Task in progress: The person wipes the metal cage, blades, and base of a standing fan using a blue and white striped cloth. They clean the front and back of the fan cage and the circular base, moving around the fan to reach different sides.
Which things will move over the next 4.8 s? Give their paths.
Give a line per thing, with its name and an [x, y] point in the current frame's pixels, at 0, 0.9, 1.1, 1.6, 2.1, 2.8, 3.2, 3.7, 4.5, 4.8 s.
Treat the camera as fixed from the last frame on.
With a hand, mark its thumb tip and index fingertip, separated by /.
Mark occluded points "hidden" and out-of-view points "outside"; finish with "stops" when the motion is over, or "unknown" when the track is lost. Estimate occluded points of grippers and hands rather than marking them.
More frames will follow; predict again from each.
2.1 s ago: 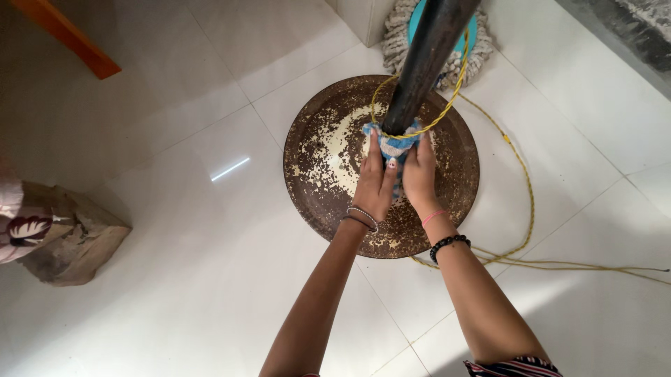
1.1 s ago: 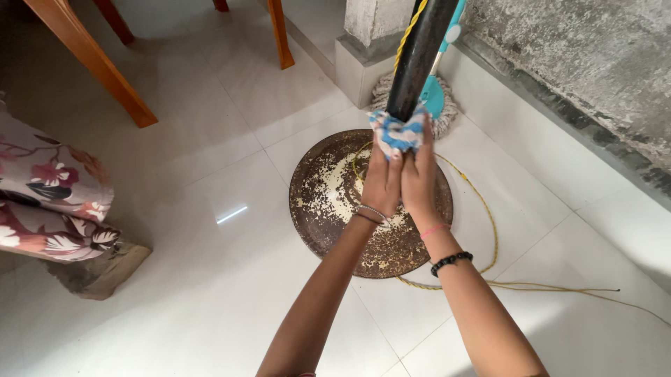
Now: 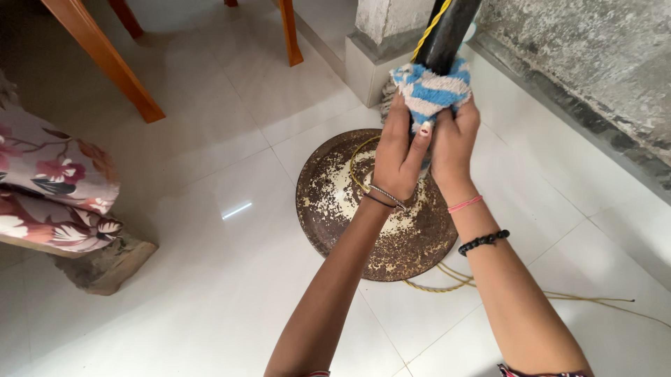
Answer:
blue and white striped cloth: [431, 91] [418, 94] outside outside [420, 65] [394, 131] [414, 54] [408, 56] outside outside
left hand: [424, 131]/[402, 94] [406, 92]/[388, 64] outside outside [408, 83]/[391, 33] [394, 118]/[379, 114] [428, 99]/[414, 65] [408, 81]/[400, 58] outside outside
right hand: [440, 105]/[436, 83] [431, 92]/[418, 75] outside outside [440, 45]/[425, 37] [411, 119]/[403, 117] [430, 64]/[451, 34] [418, 71]/[434, 41] outside outside

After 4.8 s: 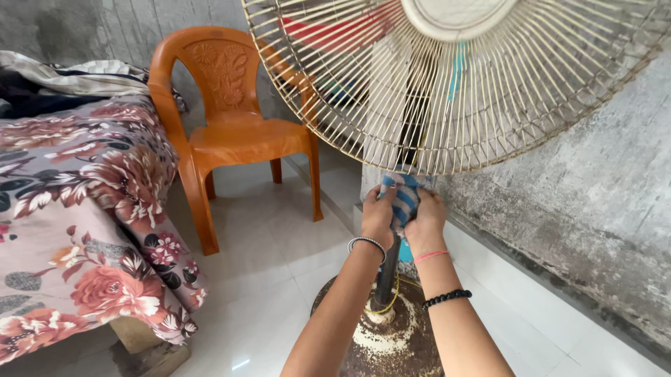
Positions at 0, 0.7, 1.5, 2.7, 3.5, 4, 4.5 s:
blue and white striped cloth: [404, 197] [389, 195] [456, 67] [353, 137] [291, 79] [418, 49] [452, 109]
left hand: [393, 189]/[388, 184] [360, 195]/[347, 188] [405, 105]/[421, 77] [315, 155]/[328, 141] [265, 110]/[262, 97] [359, 101]/[372, 65] [416, 137]/[436, 114]
right hand: [419, 189]/[422, 181] [405, 209]/[409, 191] [470, 87]/[467, 64] [359, 162]/[344, 142] [292, 118]/[276, 93] [424, 96]/[402, 73] [484, 143]/[454, 122]

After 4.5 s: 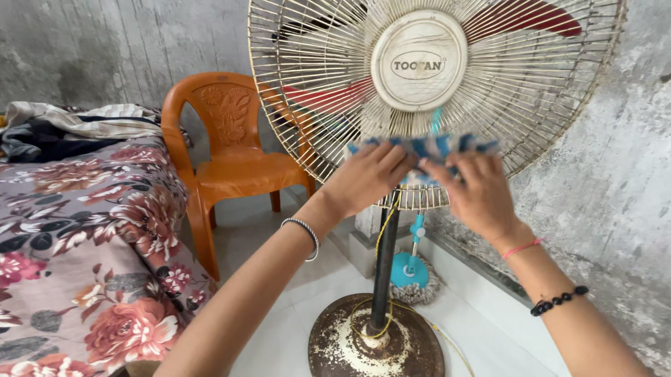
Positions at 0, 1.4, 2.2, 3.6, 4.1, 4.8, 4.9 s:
blue and white striped cloth: [424, 153] [499, 72] [399, 84] [268, 54] [271, 95] [367, 184] [389, 161]
left hand: [395, 176]/[410, 158] [452, 95]/[477, 69] [347, 110]/[369, 83] [236, 118]/[240, 75] [250, 159]/[239, 109] [350, 215]/[345, 183] [374, 199]/[367, 163]
right hand: [452, 179]/[426, 163] [525, 119]/[516, 76] [410, 119]/[391, 99] [279, 83]/[260, 68] [285, 121]/[258, 101] [390, 209]/[369, 198] [406, 180]/[389, 170]

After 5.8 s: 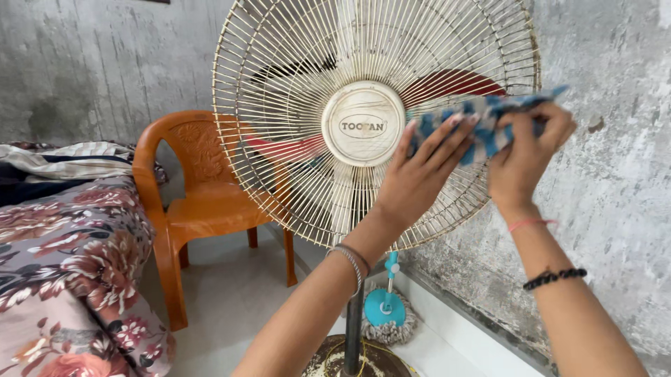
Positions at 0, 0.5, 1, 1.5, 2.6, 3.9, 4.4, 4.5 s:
blue and white striped cloth: [484, 123] [508, 173] [471, 140] [391, 207] [248, 107] [284, 233] [309, 185] [312, 188]
left hand: [440, 165]/[468, 133] [473, 197]/[492, 177] [419, 155]/[441, 134] [342, 223]/[363, 204] [207, 146]/[215, 109] [263, 254]/[267, 233] [290, 204]/[290, 174] [281, 208]/[290, 180]
right hand: [516, 146]/[504, 131] [519, 200]/[520, 185] [493, 180]/[486, 158] [415, 233]/[398, 211] [273, 122]/[246, 111] [299, 258]/[286, 246] [339, 201]/[309, 183] [344, 218]/[317, 200]

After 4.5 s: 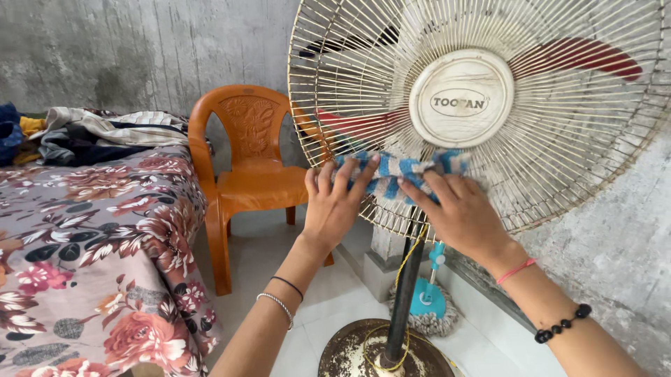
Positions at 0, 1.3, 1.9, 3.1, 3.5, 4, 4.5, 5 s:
blue and white striped cloth: [398, 173] [579, 184] [554, 213] [363, 192] [349, 214] [344, 155] [434, 197] [485, 176]
left hand: [360, 191]/[376, 163] [508, 210]/[535, 199] [517, 239]/[526, 229] [338, 219]/[336, 192] [314, 230]/[321, 212] [309, 183]/[311, 164] [384, 210]/[404, 193] [427, 204]/[450, 187]
right hand: [431, 207]/[404, 185] [609, 208]/[593, 187] [571, 237]/[583, 218] [389, 220]/[372, 198] [375, 237]/[359, 222] [361, 187]/[341, 168] [463, 223]/[441, 214] [524, 207]/[504, 190]

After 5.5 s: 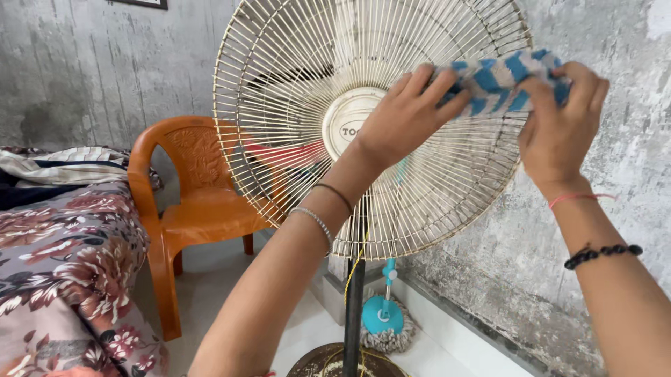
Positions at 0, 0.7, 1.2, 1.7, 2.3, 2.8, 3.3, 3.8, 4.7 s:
blue and white striped cloth: [497, 85] [390, 173] [326, 161] [219, 43] [248, 150] [268, 31] [327, 12] [363, 19] [465, 102]
left hand: [436, 113]/[461, 94] [335, 182]/[353, 178] [275, 182]/[293, 165] [194, 101]/[194, 69] [217, 190]/[222, 167] [238, 76]/[254, 49] [288, 67]/[297, 26] [314, 47]/[333, 11] [430, 125]/[451, 106]
right hand: [545, 113]/[525, 98] [419, 192]/[403, 183] [360, 176]/[342, 165] [250, 61]/[237, 47] [256, 161]/[245, 152] [321, 29]/[300, 26] [357, 24]/[343, 14] [407, 25]/[385, 12] [497, 136]/[486, 118]

